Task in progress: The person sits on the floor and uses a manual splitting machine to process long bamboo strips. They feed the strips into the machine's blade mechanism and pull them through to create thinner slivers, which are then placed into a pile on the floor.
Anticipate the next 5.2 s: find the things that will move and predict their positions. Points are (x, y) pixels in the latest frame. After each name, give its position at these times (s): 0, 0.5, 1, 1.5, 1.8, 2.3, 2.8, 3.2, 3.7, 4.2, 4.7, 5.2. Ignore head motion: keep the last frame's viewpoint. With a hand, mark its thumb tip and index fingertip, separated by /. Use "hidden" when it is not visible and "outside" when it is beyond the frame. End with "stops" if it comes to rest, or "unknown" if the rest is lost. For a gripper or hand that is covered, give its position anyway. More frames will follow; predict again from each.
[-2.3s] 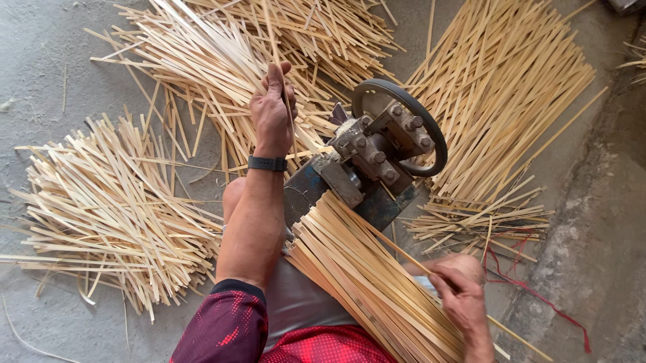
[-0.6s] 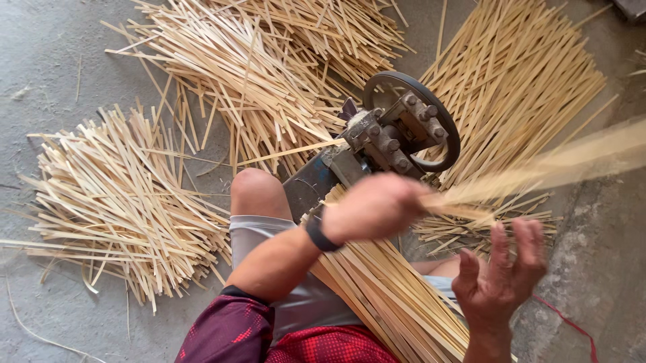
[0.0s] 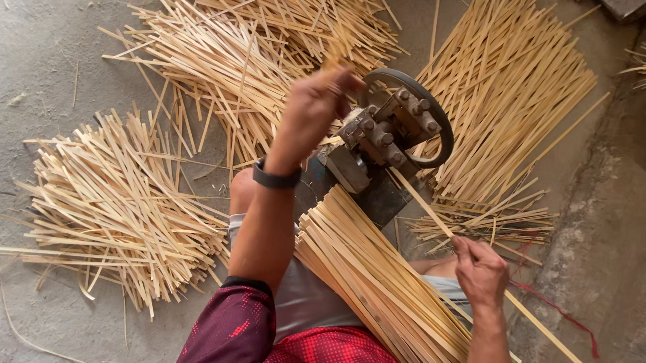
handful of thin bamboo slivers: (333, 61) (317, 66) (305, 69) (300, 75) (299, 76) (300, 77) (298, 75) (301, 74) (297, 80) (220, 41) (489, 208) (300, 74)
flat bamboo strip: (479, 264) (387, 172) hidden hidden hidden hidden hidden hidden hidden hidden hidden hidden
flat bamboo strip: hidden hidden hidden (468, 267) (452, 248) (451, 240) hidden hidden hidden hidden hidden hidden
flat bamboo strip: hidden hidden hidden (440, 275) (440, 275) (440, 275) (438, 274) (482, 268) (396, 180) (279, 68) hidden hidden
flat bamboo strip: hidden hidden hidden hidden hidden hidden hidden hidden hidden hidden (556, 164) (489, 266)
left hand: (341, 83)/(360, 91) (344, 86)/(346, 92) (308, 58)/(324, 64) (314, 68)/(318, 82) (321, 74)/(321, 87) (325, 72)/(324, 82) (321, 73)/(319, 84) (324, 73)/(321, 84) (327, 80)/(328, 85) (242, 36)/(251, 31) (465, 231)/(463, 242) (323, 69)/(340, 80)
right hand: (455, 239)/(459, 235) (424, 211)/(428, 205) (415, 267)/(416, 257) (466, 260)/(469, 256) (437, 235)/(440, 232) (447, 234)/(449, 231) (405, 253)/(409, 247) (464, 253)/(469, 243) (434, 225)/(439, 216) (434, 239)/(437, 229) (500, 205)/(489, 192) (505, 275)/(501, 277)

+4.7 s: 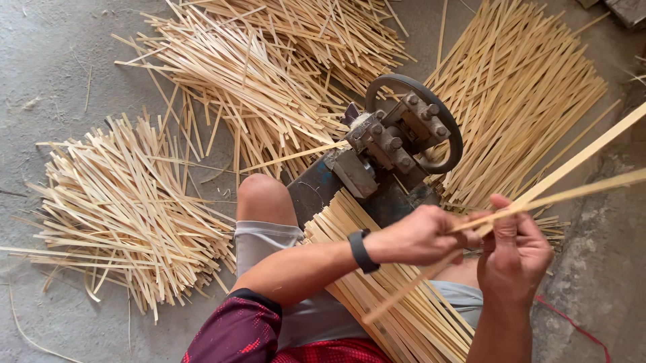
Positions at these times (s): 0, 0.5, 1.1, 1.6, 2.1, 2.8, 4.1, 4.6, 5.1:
handful of thin bamboo slivers: (495, 217) (306, 84) (317, 83) (302, 82) (433, 112) (288, 78) (290, 76) (311, 76) (361, 81)
flat bamboo strip: (560, 173) (494, 275) (404, 193) (335, 114) hidden hidden hidden hidden hidden
flat bamboo strip: hidden hidden hidden hidden hidden hidden (469, 268) (357, 128) hidden
left hand: (470, 240)/(468, 250) (329, 80)/(345, 90) (344, 95)/(342, 97) (327, 102)/(330, 109) (389, 145)/(380, 162) (310, 76)/(323, 87) (316, 73)/(315, 90) (335, 80)/(339, 83) (360, 97)/(379, 105)
right hand: (505, 213)/(494, 201) (511, 285)/(507, 286) (453, 249)/(452, 249) (418, 279)/(419, 274) (465, 251)/(498, 227) (448, 242)/(451, 236) (451, 245)/(451, 240) (444, 236)/(446, 233) (456, 226)/(460, 205)

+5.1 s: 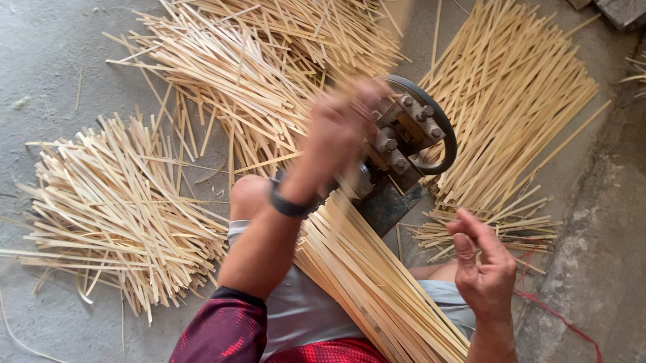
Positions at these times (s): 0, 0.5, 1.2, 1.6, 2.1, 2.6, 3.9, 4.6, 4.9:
handful of thin bamboo slivers: (363, 86) (493, 92) (322, 86) (311, 78) (280, 82) (303, 86) (495, 209) (291, 78) (323, 86)
flat bamboo strip: hidden (553, 217) (405, 195) (339, 107) hidden hidden hidden hidden hidden
flat bamboo strip: hidden hidden hidden hidden (452, 285) (406, 199) hidden hidden hidden
flat bamboo strip: hidden hidden hidden hidden hidden hidden hidden (471, 269) (401, 190)
left hand: (362, 102)/(382, 111) (408, 160)/(440, 149) (352, 97)/(349, 102) (328, 80)/(338, 89) (294, 66)/(307, 78) (337, 93)/(332, 98) (457, 243)/(454, 249) (329, 83)/(328, 88) (349, 93)/(351, 103)
right hand: (456, 233)/(460, 212) (539, 268)/(525, 264) (458, 257)/(458, 256) (416, 288)/(418, 282) (458, 290)/(458, 283) (455, 253)/(458, 244) (471, 243)/(495, 225) (438, 236)/(443, 227) (434, 236)/(440, 226)

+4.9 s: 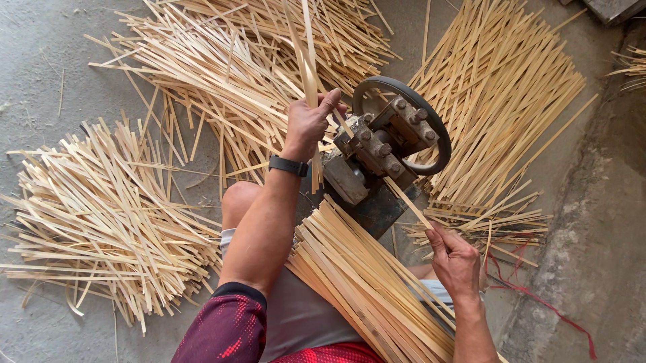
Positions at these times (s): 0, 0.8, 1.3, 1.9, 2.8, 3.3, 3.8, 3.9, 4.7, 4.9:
handful of thin bamboo slivers: (310, 86) (268, 84) (296, 84) (271, 71) (250, 79) (286, 85) (295, 87) (293, 86) (282, 83) (261, 78)
flat bamboo strip: hidden (472, 274) (394, 188) (332, 119) hidden hidden hidden hidden hidden hidden
flat bamboo strip: hidden hidden hidden hidden (459, 267) (453, 261) (350, 139) (326, 113) hidden hidden
flat bamboo strip: hidden hidden hidden hidden hidden hidden hidden (426, 299) (411, 208) (350, 148)
left hand: (336, 92)/(340, 102) (292, 72)/(293, 89) (324, 88)/(326, 90) (303, 64)/(320, 63) (278, 72)/(291, 76) (318, 88)/(317, 93) (321, 85)/(321, 96) (317, 82)/(319, 96) (311, 89)/(310, 99) (294, 78)/(297, 87)
right hand: (428, 232)/(433, 221) (454, 254)/(456, 244) (441, 240)/(442, 231) (435, 240)/(445, 219) (511, 326)/(513, 322) (503, 314)/(507, 308) (426, 296)/(425, 287) (423, 295)/(426, 291) (455, 246)/(457, 240) (438, 241)/(438, 235)

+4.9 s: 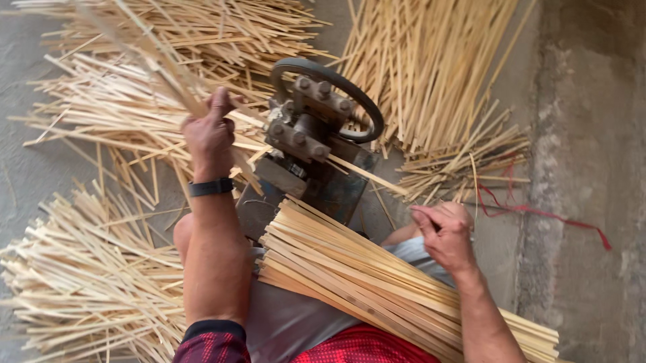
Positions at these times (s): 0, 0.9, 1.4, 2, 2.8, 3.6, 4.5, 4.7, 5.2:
handful of thin bamboo slivers: (187, 99) (479, 186) (194, 101) (209, 101) (209, 93) (229, 96) (346, 109) (451, 164) (288, 90)
flat bamboo strip: hidden hidden (481, 247) (271, 128) hidden hidden hidden hidden hidden
flat bamboo strip: hidden hidden hidden hidden (438, 256) (370, 184) hidden hidden hidden
left hand: (221, 89)/(229, 97) (385, 225)/(380, 227) (228, 96)/(243, 95) (239, 93)/(244, 97) (242, 95)/(247, 95) (259, 99)/(265, 103) (371, 127)/(381, 111) (449, 192)/(460, 186) (303, 104)/(330, 91)
right hand: (414, 214)/(414, 207) (405, 220)/(416, 205) (416, 214)/(421, 210) (399, 246)/(399, 232) (438, 257)/(433, 255) (428, 230)/(430, 216) (438, 215)/(438, 190) (475, 170)/(462, 156) (550, 203)/(537, 203)

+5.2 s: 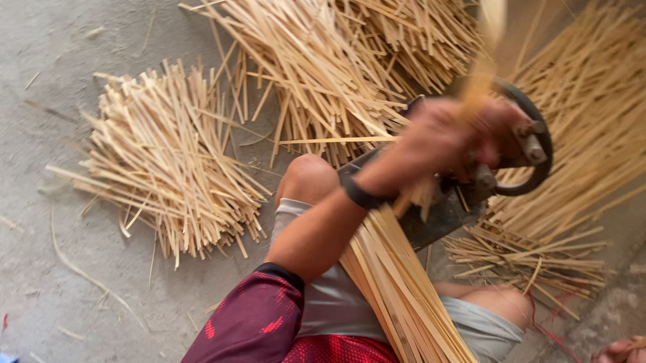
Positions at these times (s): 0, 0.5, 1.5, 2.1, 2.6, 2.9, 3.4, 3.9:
handful of thin bamboo slivers: (472, 101) (372, 63) (382, 75) (381, 76) (383, 77) (379, 67) (369, 6) (396, 117)
flat bamboo strip: hidden hidden (465, 323) (518, 315) (470, 231) (416, 120) (426, 28) (452, 105)
left hand: (484, 121)/(509, 122) (404, 62)/(405, 72) (414, 73)/(412, 77) (418, 79)/(412, 81) (416, 88)/(410, 94) (407, 73)/(407, 76) outside (411, 159)/(429, 152)
right hand: (615, 328)/(599, 321) (535, 332)/(535, 335) (454, 315)/(455, 313) (502, 301)/(514, 292) (497, 281)/(506, 272) (490, 285)/(495, 277) (506, 273)/(525, 252) (447, 216)/(446, 195)

